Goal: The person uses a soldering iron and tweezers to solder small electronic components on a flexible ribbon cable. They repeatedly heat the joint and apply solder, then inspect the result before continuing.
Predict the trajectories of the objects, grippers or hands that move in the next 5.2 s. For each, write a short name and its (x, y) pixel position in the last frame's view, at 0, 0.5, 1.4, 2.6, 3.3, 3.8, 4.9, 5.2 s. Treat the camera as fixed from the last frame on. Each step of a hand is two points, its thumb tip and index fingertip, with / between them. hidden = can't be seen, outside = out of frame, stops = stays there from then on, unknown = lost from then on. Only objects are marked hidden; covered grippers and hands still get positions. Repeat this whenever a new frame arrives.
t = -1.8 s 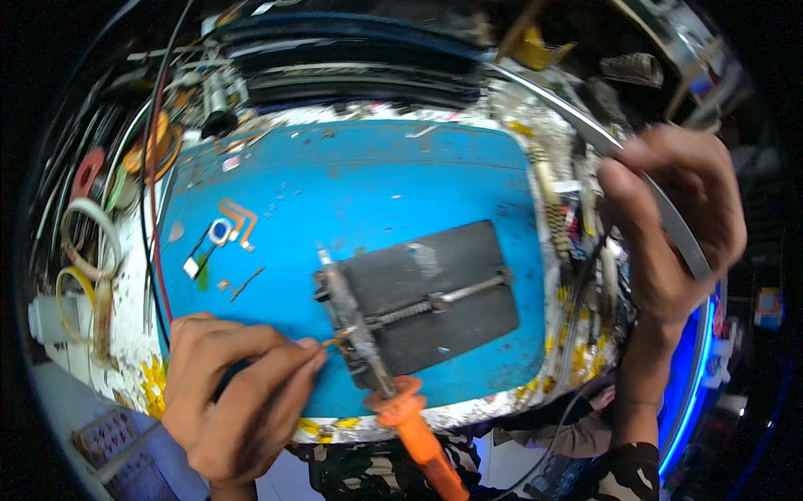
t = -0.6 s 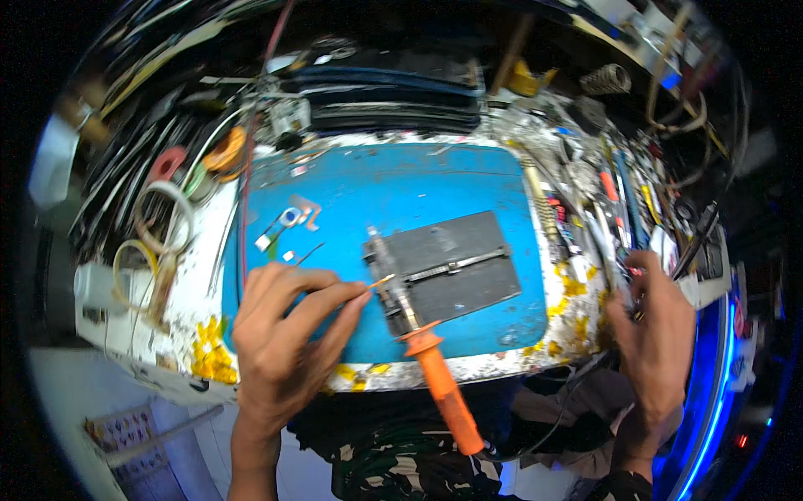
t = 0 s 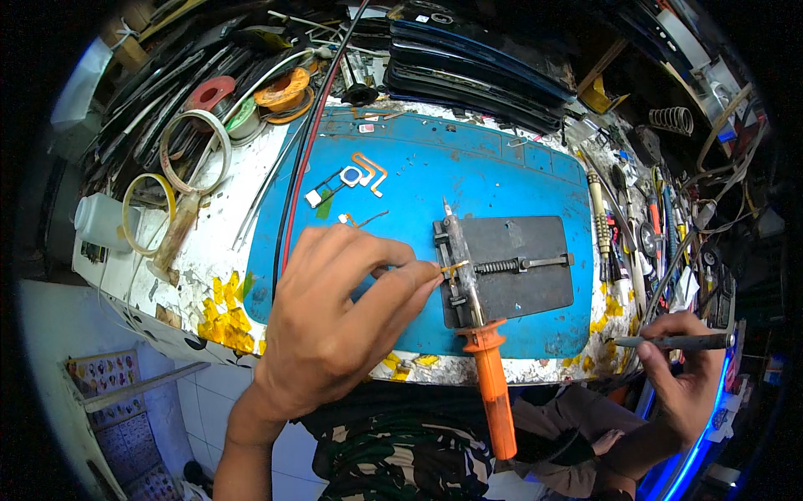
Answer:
silver craft knife: (678, 342) (588, 281) (582, 294) (574, 307) (518, 308) (518, 309) (542, 311) (552, 308)
thin amber flex ribbon cable: (449, 268) (447, 276) (449, 293) stops
left hand: (409, 282)/(421, 271) (413, 293)/(421, 274) (412, 311)/(437, 288) stops
right hand: (646, 352)/(655, 348) (551, 299)/(568, 263) (531, 310)/(544, 276) (522, 313)/(535, 286) (513, 331)/(519, 299) (520, 338)/(524, 305) (521, 317)/(526, 298) (524, 316)/(533, 291)

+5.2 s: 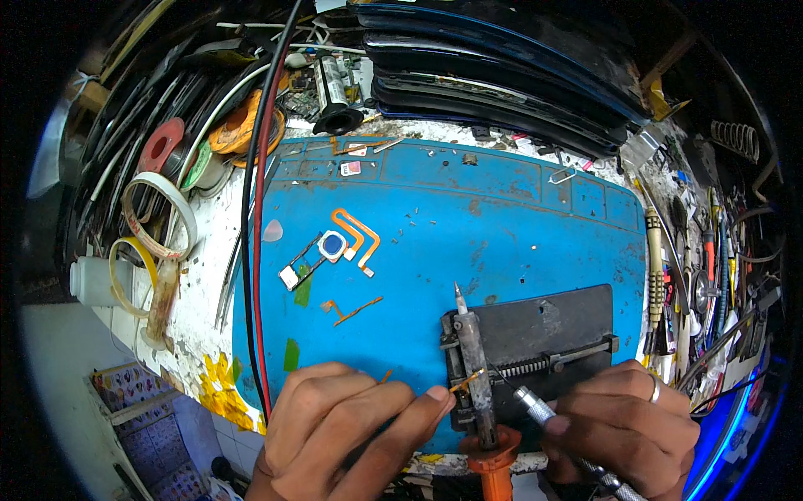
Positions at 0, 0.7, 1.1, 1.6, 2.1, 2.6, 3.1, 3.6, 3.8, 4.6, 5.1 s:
metal tweezers: (668, 233) (668, 233) (668, 233) (668, 233) (668, 233) (668, 233) (713, 264) (684, 243) (704, 236) (744, 298) (665, 252)
silver craft knife: (575, 445) (565, 450) (566, 451) (606, 429) (692, 338) hidden hidden hidden hidden hidden hidden
thin amber flex ribbon cable: (460, 383) (468, 384) (468, 384) (469, 384) (414, 403) (313, 366) (241, 329) (197, 301) stops
left hand: (423, 396)/(438, 398) (430, 400)/(450, 397) (432, 397)/(453, 393) (430, 401)/(447, 396) (388, 406)/(363, 406) (144, 331)/(139, 318) (163, 316)/(161, 287) (166, 312)/(161, 310) (170, 323)/(158, 320) (342, 332)/(341, 308) (332, 346)/(335, 324)
right hand: (541, 446)/(558, 424) (530, 450)/(551, 428) (532, 443)/(552, 425) (547, 434)/(567, 401) (661, 340)/(678, 304) (723, 293)/(716, 272) (682, 286)/(690, 270) (678, 262)/(685, 240) (697, 249)/(705, 220) (717, 268)/(705, 257) (626, 337)/(628, 298)

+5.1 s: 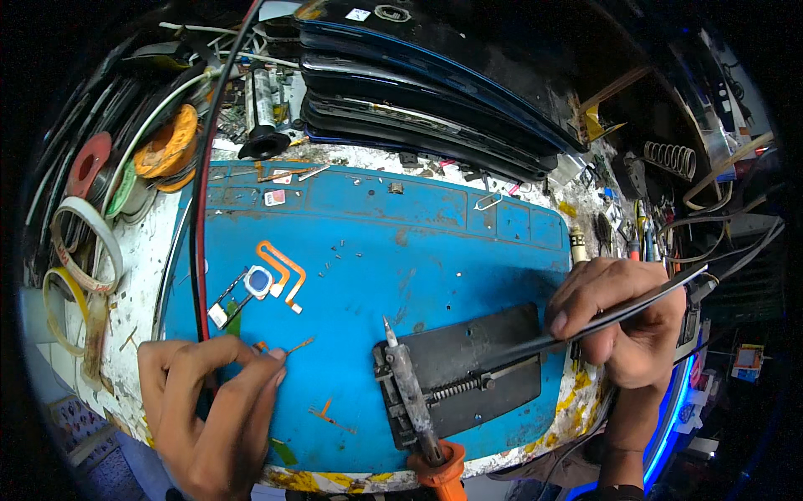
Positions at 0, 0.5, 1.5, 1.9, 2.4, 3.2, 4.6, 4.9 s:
metal tweezers: (600, 322) (567, 299) (572, 299) (575, 295) (576, 288) (569, 289) (587, 481) (656, 398)
left hand: (267, 380)/(269, 360) (266, 384)/(262, 365) (259, 381)/(259, 364) (261, 380)/(258, 364) (260, 383)/(256, 365) (259, 382)/(259, 364) (400, 482)/(412, 481) (277, 445)/(264, 459)
right hand: (556, 355)/(556, 319) (552, 358)/(540, 333) (532, 378)/(540, 335) (537, 364)/(539, 327) (546, 330)/(542, 317) (540, 329)/(536, 315) (537, 471)/(540, 470) (599, 426)/(591, 386)

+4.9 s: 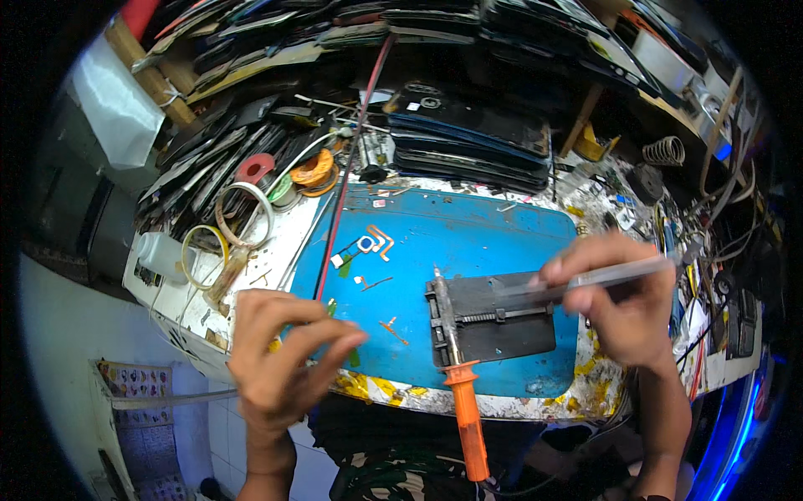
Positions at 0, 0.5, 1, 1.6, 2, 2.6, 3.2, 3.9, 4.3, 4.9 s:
metal tweezers: (590, 278) (566, 246) (560, 257) (560, 271) (562, 269) (566, 276) (566, 279) (565, 271) (563, 258) (557, 259)
left hand: (351, 335)/(341, 329) (259, 299)/(254, 291) (276, 310)/(275, 299) (272, 311)/(271, 301) stops
right hand: (553, 306)/(547, 283) (541, 263)/(544, 259) (531, 275)/(535, 273) (527, 303)/(540, 281) (531, 297)/(543, 281) (533, 293)/(539, 286) (528, 300)/(538, 285) (528, 294)/(540, 282) (530, 282)/(542, 271) (522, 291)/(532, 275)

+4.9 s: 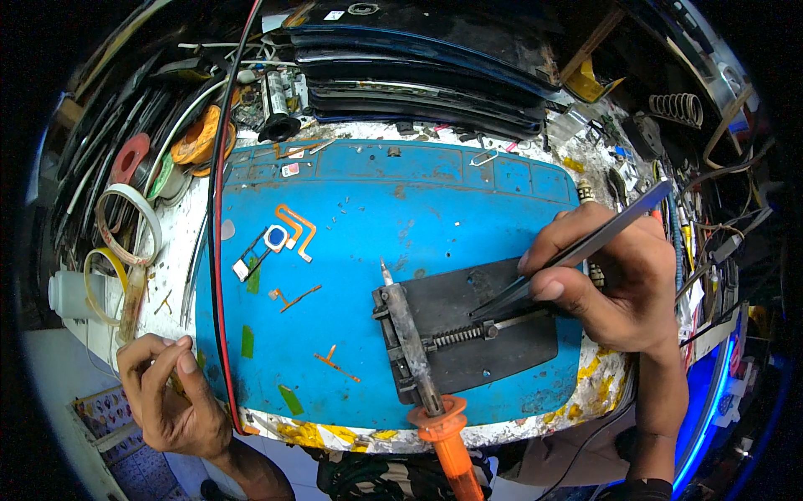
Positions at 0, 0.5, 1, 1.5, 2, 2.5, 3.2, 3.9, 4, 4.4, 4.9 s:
metal tweezers: (577, 252) (583, 267) (578, 293) (575, 332) (587, 246) (570, 299) (607, 217) (589, 184) stops
tiny electronic component: (470, 314) (470, 314) (471, 316) (474, 315) (492, 233) (489, 230) (496, 236) (493, 234) stops
right hand: (525, 302)/(536, 270) (521, 309)/(537, 275) (509, 333)/(532, 295) (507, 333)/(528, 313) (531, 254)/(548, 235) (556, 296)/(544, 269) (565, 226)/(567, 218) (562, 192)/(553, 188) stops

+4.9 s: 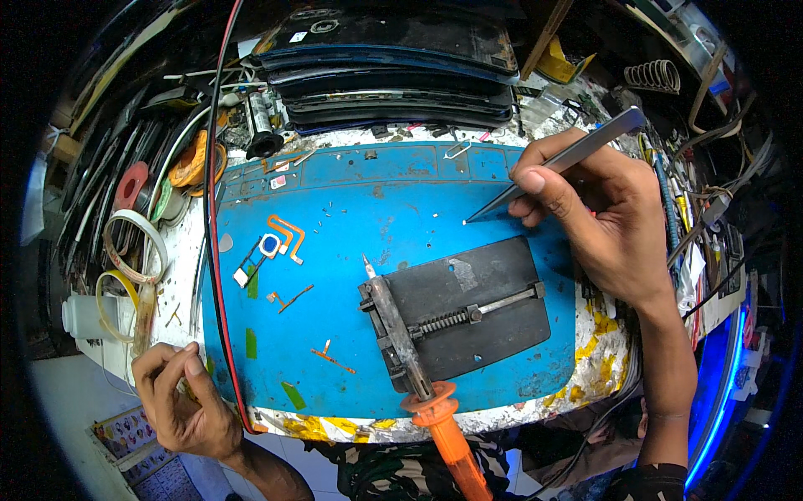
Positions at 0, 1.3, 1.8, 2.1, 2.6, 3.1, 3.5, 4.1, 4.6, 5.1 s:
metal tweezers: (557, 164) (629, 211) (556, 321) (562, 291) (560, 280) (570, 251) (577, 254) (579, 266) (570, 281) (563, 284)
thin orange flex ribbon cable with connector: (294, 298) (372, 412) (454, 412) (456, 363) (464, 380) (461, 365) (460, 364) (455, 369) (453, 383) (450, 388)
left hand: (188, 354)/(186, 345) (325, 398)/(351, 429) (360, 398)/(420, 417) (332, 380)/(407, 382) (414, 384)/(440, 387) (392, 371)/(443, 376) (375, 371)/(431, 369) (378, 369)/(423, 371) (379, 390)/(425, 385) (374, 418)/(428, 389)
right hand: (525, 177)/(519, 173) (591, 234)/(565, 195) (519, 421)/(489, 336) (527, 400)/(500, 312) (518, 393)/(505, 304) (528, 343)/(514, 264) (539, 336)/(524, 263) (545, 326)/(529, 275) (540, 336)/(523, 290) (529, 342)/(516, 295)

